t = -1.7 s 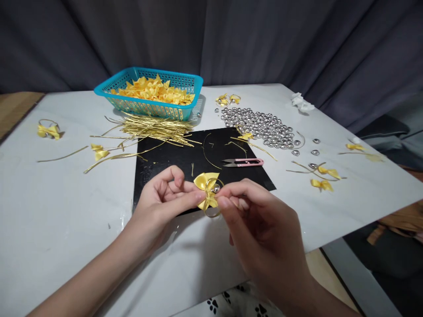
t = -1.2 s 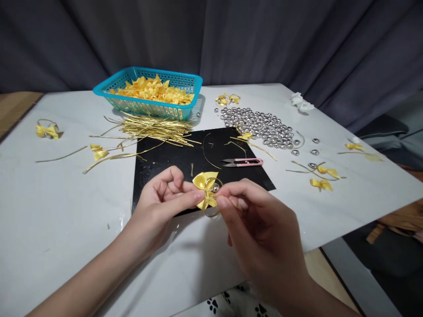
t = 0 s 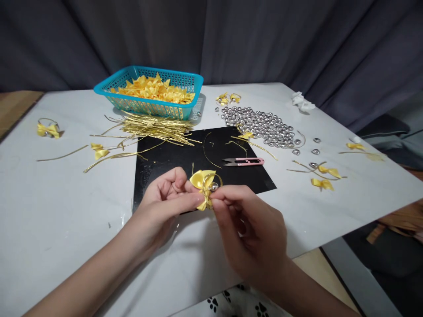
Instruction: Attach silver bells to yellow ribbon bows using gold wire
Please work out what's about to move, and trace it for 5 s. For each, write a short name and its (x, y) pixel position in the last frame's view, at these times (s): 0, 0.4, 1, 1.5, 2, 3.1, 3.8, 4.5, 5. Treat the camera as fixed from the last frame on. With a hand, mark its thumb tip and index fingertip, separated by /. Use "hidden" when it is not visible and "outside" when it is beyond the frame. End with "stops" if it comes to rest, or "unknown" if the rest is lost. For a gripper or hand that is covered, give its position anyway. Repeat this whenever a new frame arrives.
gold wire: (210, 195) (208, 195) (206, 196) (205, 197) (204, 201) (204, 204) (204, 203) (204, 208) (209, 209)
left hand: (207, 194)/(180, 194) (207, 193)/(172, 196) (208, 194)/(175, 196) (207, 190)/(178, 191) (208, 196)/(183, 193) (206, 196)/(191, 186) (206, 193)/(186, 192) (210, 197)/(176, 192) (215, 201)/(180, 194)
right hand: (218, 204)/(213, 206) (217, 201)/(211, 203) (214, 202)/(207, 204) (216, 201)/(204, 199) (213, 197)/(208, 201) (211, 199)/(207, 200) (209, 196)/(207, 199) (202, 189)/(197, 192) (205, 181)/(207, 188)

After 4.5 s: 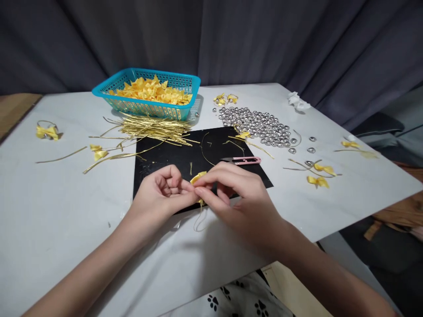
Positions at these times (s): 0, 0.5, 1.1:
gold wire: (201, 205) (206, 206) (226, 184)
right hand: (199, 187)/(195, 190) (202, 178)/(204, 185) (258, 150)/(260, 156)

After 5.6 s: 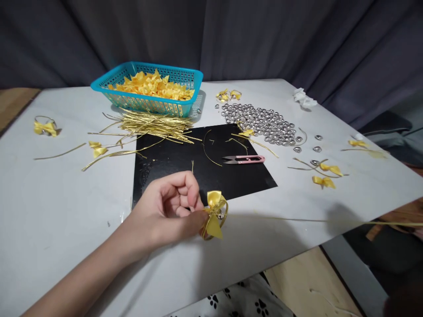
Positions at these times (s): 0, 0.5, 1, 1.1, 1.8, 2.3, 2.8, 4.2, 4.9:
yellow ribbon bow with silver bell: (214, 213) (198, 183) (187, 173) (186, 170) (184, 167) (191, 166) (190, 168) (207, 193) (191, 171)
gold wire: (297, 220) (218, 195) (239, 178) (230, 188) (198, 186) (200, 186) hidden (202, 181) (194, 182)
left hand: (213, 222)/(188, 208) (200, 185)/(183, 184) (186, 169)/(184, 164) (184, 168)/(183, 164) (185, 166)/(181, 160) (187, 168)/(188, 164) (191, 167)/(189, 169) (205, 189)/(205, 189) (192, 171)/(190, 170)

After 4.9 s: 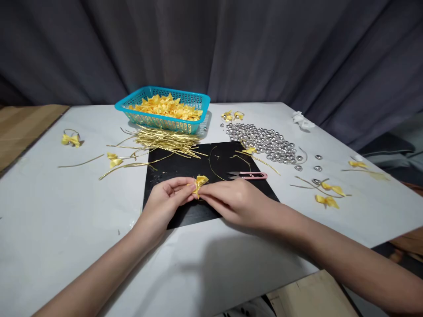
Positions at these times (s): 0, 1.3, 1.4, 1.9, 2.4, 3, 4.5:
yellow ribbon bow with silver bell: (200, 185) (203, 191) (202, 190) (199, 186) (200, 189) (202, 197) (208, 201)
gold wire: (202, 195) (209, 201) (209, 203) (200, 201) (201, 202) (211, 204) (229, 175)
left hand: (200, 184)/(198, 184) (205, 188)/(204, 188) (204, 187)/(202, 188) (200, 182)/(200, 184) (202, 185)/(200, 184) (204, 189)/(183, 178) (208, 196)/(202, 191)
right hand: (205, 196)/(199, 198) (214, 181)/(211, 182) (212, 187)/(206, 187) (208, 199)/(203, 202) (206, 197)/(207, 199) (199, 189)/(201, 191) (259, 125)/(250, 129)

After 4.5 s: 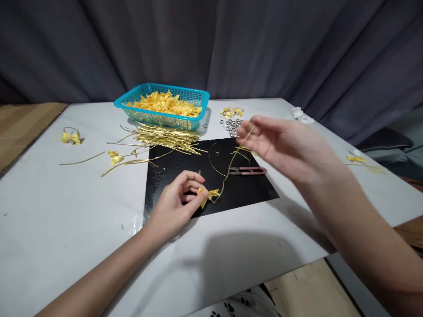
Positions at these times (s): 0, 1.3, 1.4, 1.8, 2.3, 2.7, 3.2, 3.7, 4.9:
yellow ribbon bow with silver bell: (209, 195) (203, 182) (203, 183) (203, 184) (204, 184) (191, 173) (199, 179) (199, 181) (209, 196)
gold wire: (229, 169) (219, 203) (218, 203) (213, 197) (207, 190) (202, 185) (209, 190) (209, 190) (215, 202)
left hand: (208, 190)/(203, 186) (204, 179)/(203, 182) (204, 180)/(205, 183) (205, 183)/(205, 183) (205, 181)/(203, 183) (195, 172)/(193, 175) (201, 176)/(198, 181) (199, 178)/(198, 183) (213, 193)/(214, 195)
right hand: (258, 119)/(249, 124) (208, 187)/(204, 186) (206, 187)/(204, 186) (203, 189)/(204, 187) (200, 189)/(204, 187) (207, 193)/(210, 198) (205, 193)/(208, 193) (205, 192)/(205, 191) (206, 185)/(206, 187)

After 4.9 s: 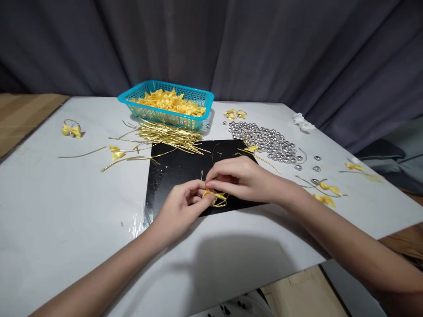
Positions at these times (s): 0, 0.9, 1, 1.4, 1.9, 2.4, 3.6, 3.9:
yellow ribbon bow with silver bell: (213, 196) (215, 198) (215, 196) (208, 189) (209, 187) (207, 187) (207, 185) (204, 184)
gold wire: (220, 203) (223, 209) (222, 207) (216, 202) (208, 204) (214, 197) (210, 191) (211, 190)
left hand: (218, 193)/(219, 195) (221, 194)/(219, 199) (219, 192)/(218, 197) (214, 188)/(212, 191) (213, 186)/(209, 185) (210, 184)/(210, 184) (211, 183)/(210, 186) (207, 180)/(208, 184)
right hand: (212, 185)/(211, 187) (212, 182)/(211, 184) (214, 182)/(213, 184) (218, 189)/(215, 189) (214, 200)/(210, 199) (215, 197)/(212, 198) (216, 195)/(209, 193) (224, 189)/(217, 188)

